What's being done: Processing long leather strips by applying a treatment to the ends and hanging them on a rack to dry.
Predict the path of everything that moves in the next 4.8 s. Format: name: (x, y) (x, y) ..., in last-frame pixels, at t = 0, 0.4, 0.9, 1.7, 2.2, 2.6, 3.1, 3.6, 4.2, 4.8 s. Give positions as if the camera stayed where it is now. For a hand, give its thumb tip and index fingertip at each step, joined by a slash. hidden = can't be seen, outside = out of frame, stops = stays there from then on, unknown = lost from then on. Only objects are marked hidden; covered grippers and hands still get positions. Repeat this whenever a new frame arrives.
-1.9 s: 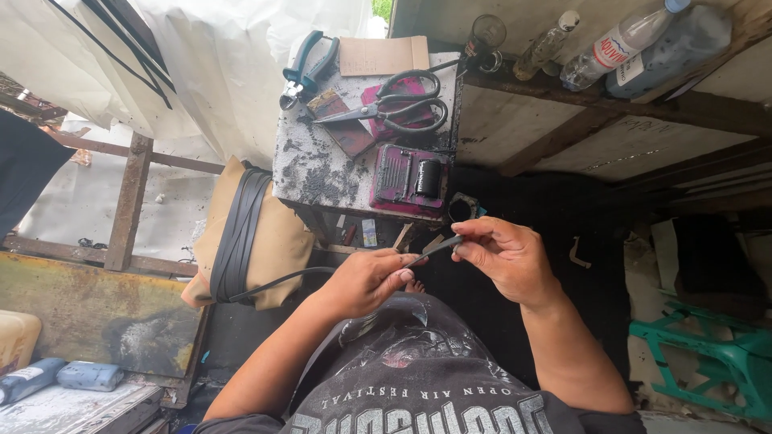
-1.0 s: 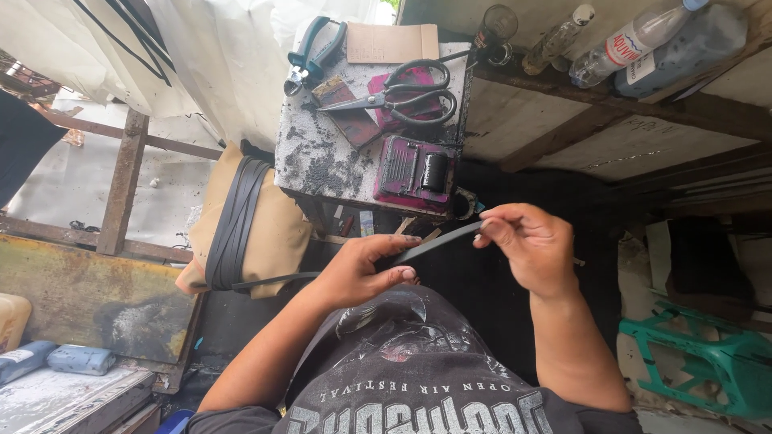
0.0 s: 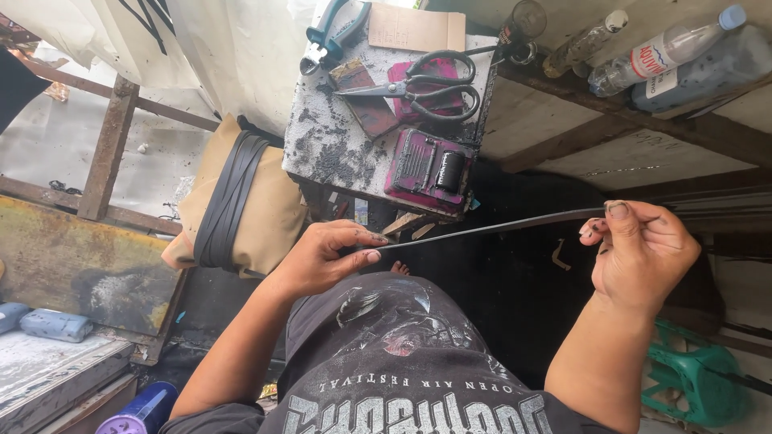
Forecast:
long black leather strip: (434, 239) (439, 243) (438, 249) (466, 262) (470, 253) (388, 155) (404, 136) (363, 128) (342, 124) (368, 134)
left hand: (377, 258)/(384, 244) (368, 255)/(364, 243) (370, 258)/(354, 245) (337, 271)/(339, 260) (330, 268)/(329, 243) (244, 136)/(237, 121) (335, 133)/(339, 118) (281, 114)/(285, 105) (256, 100)/(260, 103) (298, 111)/(300, 116)
right hand: (612, 202)/(614, 209) (605, 244)/(617, 235) (620, 247)/(630, 243) (715, 270)/(705, 271) (711, 261)/(706, 265) (588, 199)/(598, 186) (532, 165)/(537, 155) (483, 167)/(477, 163) (459, 159)/(451, 159) (489, 167)/(480, 168)

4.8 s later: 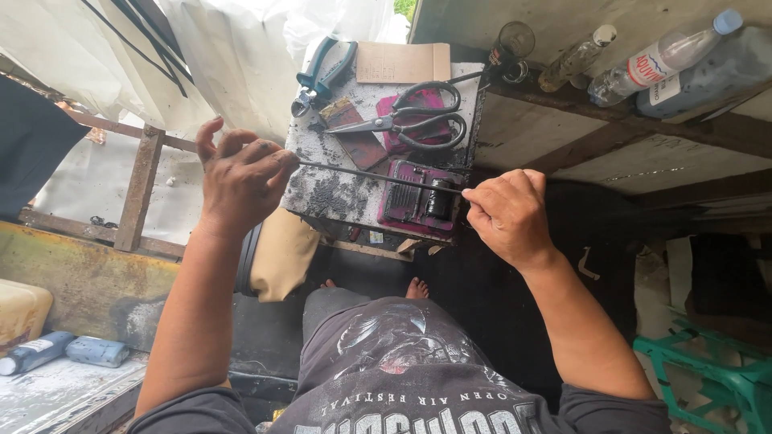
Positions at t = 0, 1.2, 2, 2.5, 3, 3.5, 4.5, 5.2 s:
long black leather strip: (356, 172) (456, 195) (491, 205) (469, 214) (374, 183) (372, 179) (465, 198) (494, 218)
left hand: (290, 156)/(291, 160) (405, 182)/(406, 187) (451, 203)/(452, 203) (457, 220)/(461, 211) (327, 176)/(329, 169) (323, 166)/(322, 167) (410, 188)/(418, 189) (462, 208)/(461, 201)
right hand: (476, 195)/(466, 198) (592, 225)/(577, 229) (621, 224)/(613, 217) (499, 222)/(487, 217) (468, 197)/(455, 193) (458, 197)/(445, 194) (558, 224)/(541, 222) (572, 228)/(557, 223)

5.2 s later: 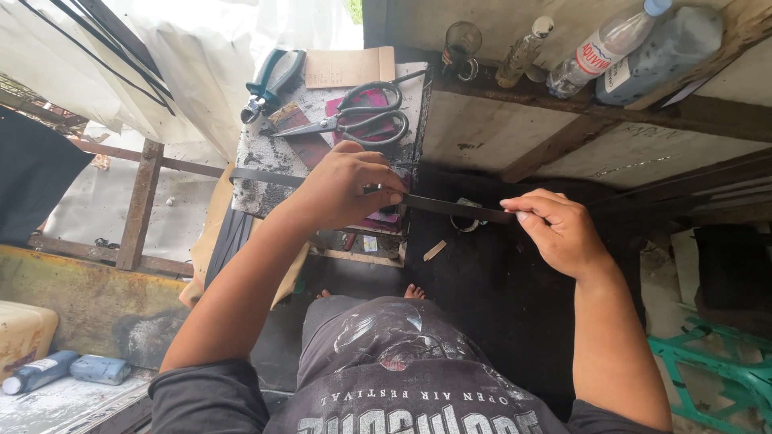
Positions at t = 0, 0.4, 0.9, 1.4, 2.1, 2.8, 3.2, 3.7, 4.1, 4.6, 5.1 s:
long black leather strip: (440, 206) (430, 204) (353, 182) (330, 173) (384, 184) (444, 193) (460, 205) (445, 198) (380, 182) (344, 176) (379, 182)
left hand: (403, 196)/(402, 190) (411, 200)/(413, 190) (301, 180)/(302, 172) (285, 166)/(284, 164) (329, 173)/(329, 174) (383, 185)/(385, 185) (404, 189)/(404, 184) (414, 193)/(416, 183) (312, 181)/(311, 173) (286, 167)/(285, 165) (318, 171)/(316, 172)
right hand: (520, 212)/(506, 208) (464, 202)/(447, 198) (439, 189)/(426, 186) (415, 187)/(397, 183) (463, 197)/(445, 195) (524, 212)/(508, 208) (533, 212)/(522, 206) (480, 201)/(469, 194) (459, 191)/(447, 187) (423, 186)/(405, 184) (456, 191)/(439, 189)

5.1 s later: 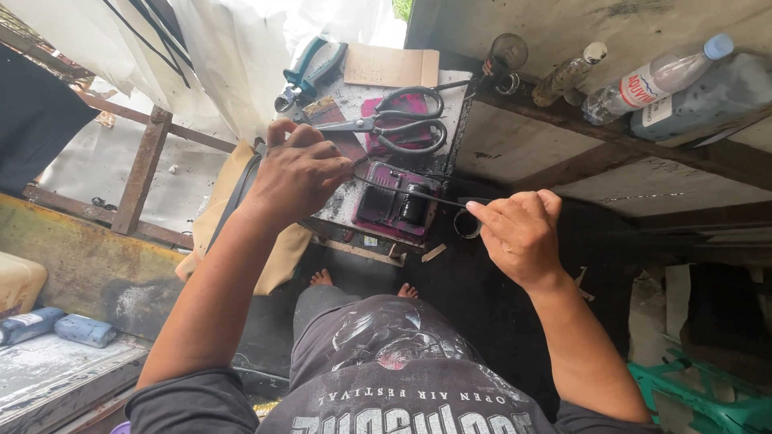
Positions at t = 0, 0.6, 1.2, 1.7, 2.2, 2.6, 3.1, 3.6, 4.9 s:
long black leather strip: (410, 194) (467, 209) (500, 219) (501, 225) (416, 194) (387, 182) (393, 186) (447, 203) (491, 225)
left hand: (348, 174)/(347, 174) (399, 191)/(402, 193) (444, 204)/(445, 198) (473, 214)/(474, 206) (342, 176)/(345, 167) (319, 163)/(318, 161) (326, 165)/(325, 164) (371, 180)/(369, 181) (453, 207)/(454, 197)
right hand: (488, 214)/(471, 209) (547, 232)/(529, 228) (564, 233)/(550, 227) (531, 225)/(516, 218) (496, 210)/(483, 207) (466, 206)/(447, 199) (467, 208)/(449, 204) (518, 225)/(497, 220) (523, 230)/(506, 219)

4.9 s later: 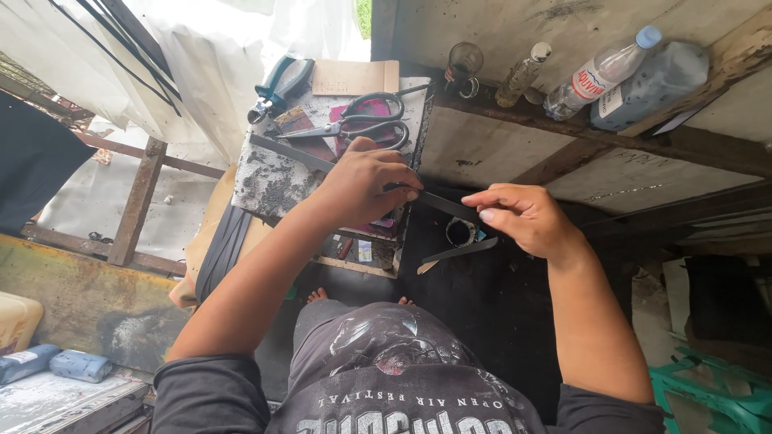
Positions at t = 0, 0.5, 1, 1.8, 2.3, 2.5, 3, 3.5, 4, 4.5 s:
long black leather strip: (456, 210) (389, 186) (361, 181) (431, 196) (463, 201) (471, 200) (470, 204) (416, 189) (385, 182) (390, 187)
left hand: (417, 195)/(417, 186) (312, 170)/(314, 163) (289, 166)/(288, 166) (348, 178)/(350, 180) (385, 189)/(385, 187) (394, 183)/(395, 181) (416, 180)/(418, 177) (331, 172)/(338, 166) (286, 169)/(286, 168) (295, 173)/(296, 173)
right hand: (487, 213)/(471, 204) (454, 204)/(440, 196) (425, 194)/(406, 189) (491, 211)/(472, 206) (517, 216)/(503, 210) (517, 218)/(504, 208) (497, 206)/(486, 199) (464, 202)/(451, 195) (441, 195)/(422, 189) (447, 198)/(427, 195)

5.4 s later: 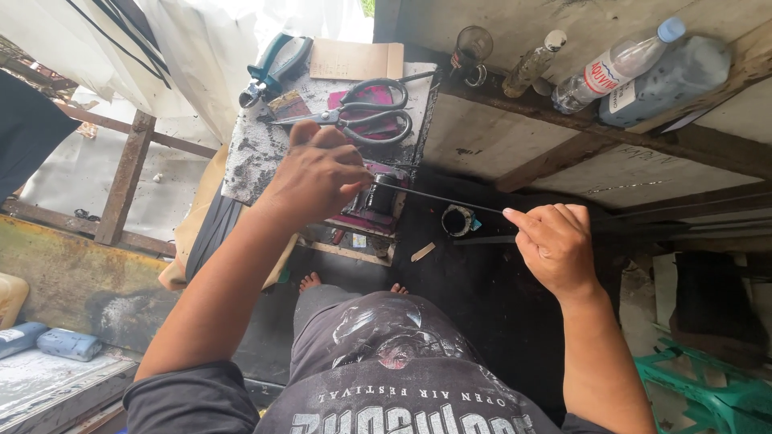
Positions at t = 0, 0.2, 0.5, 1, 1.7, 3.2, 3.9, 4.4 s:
long black leather strip: (470, 205) (470, 204) (492, 209) (526, 218) (553, 221) (591, 266) (633, 297) (669, 340)
left hand: (364, 184)/(365, 184) (360, 181)/(358, 184) (377, 186)/(379, 187) (404, 196)/(406, 197) (443, 200)/(439, 202) (610, 261)/(606, 249) (690, 322)/(682, 312) (670, 332)/(667, 327)
right hand: (528, 222)/(508, 218) (529, 223)/(511, 218) (550, 227)/(530, 221) (577, 240)/(559, 227) (615, 240)/(605, 227) (564, 261)/(555, 258) (617, 274)/(606, 263) (678, 327)/(664, 318)

